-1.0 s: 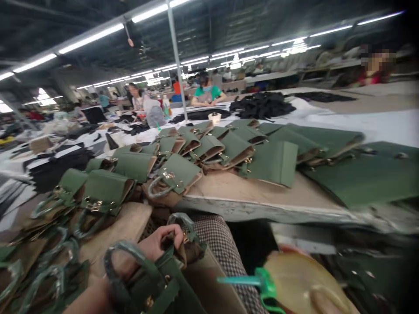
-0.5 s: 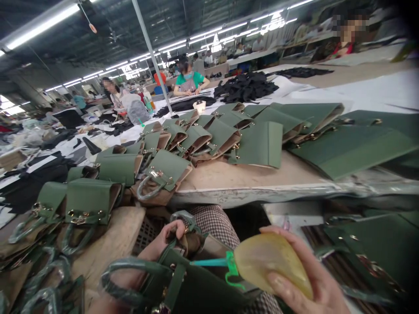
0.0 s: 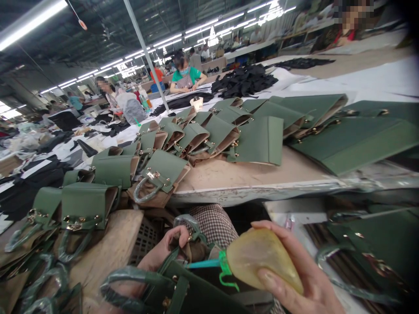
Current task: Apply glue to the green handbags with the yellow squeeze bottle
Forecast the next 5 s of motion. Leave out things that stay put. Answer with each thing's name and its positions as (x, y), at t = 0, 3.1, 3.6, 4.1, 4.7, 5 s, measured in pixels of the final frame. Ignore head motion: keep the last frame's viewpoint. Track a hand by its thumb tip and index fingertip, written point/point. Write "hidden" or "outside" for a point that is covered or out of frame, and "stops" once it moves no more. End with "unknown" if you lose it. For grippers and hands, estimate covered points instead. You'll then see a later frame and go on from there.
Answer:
green handbag: (180, 288) hidden hidden hidden (208, 267) (208, 267)
yellow squeeze glue bottle: (262, 260) (283, 252) (277, 253) (288, 259) (293, 249) (284, 243)
right hand: (259, 263)/(258, 229) (285, 249)/(291, 236) (281, 252)/(284, 240) (282, 260)/(294, 242) (284, 246)/(292, 231) (276, 241)/(284, 226)

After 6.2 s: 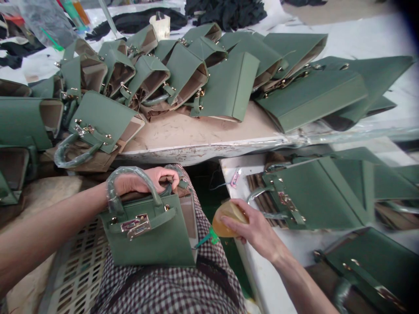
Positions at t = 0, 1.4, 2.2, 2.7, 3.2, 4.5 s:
green handbag: (151, 229) (150, 204) (153, 203) stops
yellow squeeze glue bottle: (229, 221) (214, 177) (217, 184) (218, 185) (217, 186) (221, 205)
left hand: (164, 194)/(170, 188) (141, 212)/(154, 209) (143, 221)/(156, 221) (144, 221)/(157, 221) (144, 221)/(158, 221) (148, 220)/(161, 221)
right hand: (224, 216)/(225, 209) (211, 172)/(219, 167) (213, 180)/(221, 175) (216, 180)/(222, 178) (215, 180)/(218, 181) (218, 197)/(220, 196)

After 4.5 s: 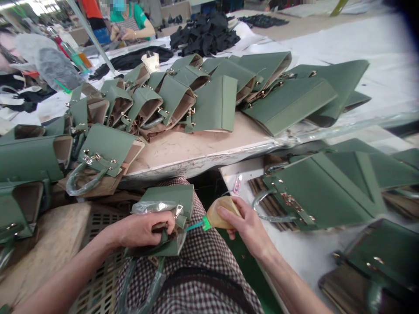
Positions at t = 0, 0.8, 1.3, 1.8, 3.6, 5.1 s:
green handbag: (160, 220) (162, 218) (161, 218) (162, 219) (168, 223) (176, 207)
yellow squeeze glue bottle: (223, 214) (223, 200) (224, 212) (225, 216) (271, 217) (248, 221)
left hand: (156, 238)/(168, 237) (157, 236)/(169, 235) (158, 236)/(169, 235) (158, 236)/(170, 235) (148, 191)/(142, 187) (160, 180)/(154, 175)
right hand: (219, 206)/(221, 205) (220, 196)/(228, 191) (220, 205)/(221, 205) (222, 208)/(221, 209) (280, 215)/(263, 198) (239, 221)/(258, 203)

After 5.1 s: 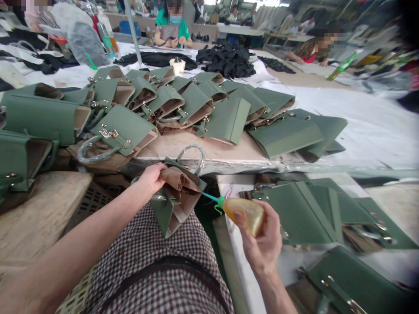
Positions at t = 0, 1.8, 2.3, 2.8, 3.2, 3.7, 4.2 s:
green handbag: (177, 196) (178, 197) (177, 197) (177, 197) (175, 197) (171, 181) (168, 187)
yellow squeeze glue bottle: (244, 215) (215, 232) (209, 241) (216, 237) (223, 238) (236, 220) (221, 213)
right hand: (237, 213)/(254, 203) (212, 229)/(221, 221) (204, 240)/(214, 228) (217, 231)/(216, 227) (229, 234)/(220, 226) (237, 217)/(244, 210) (218, 213)/(229, 202)

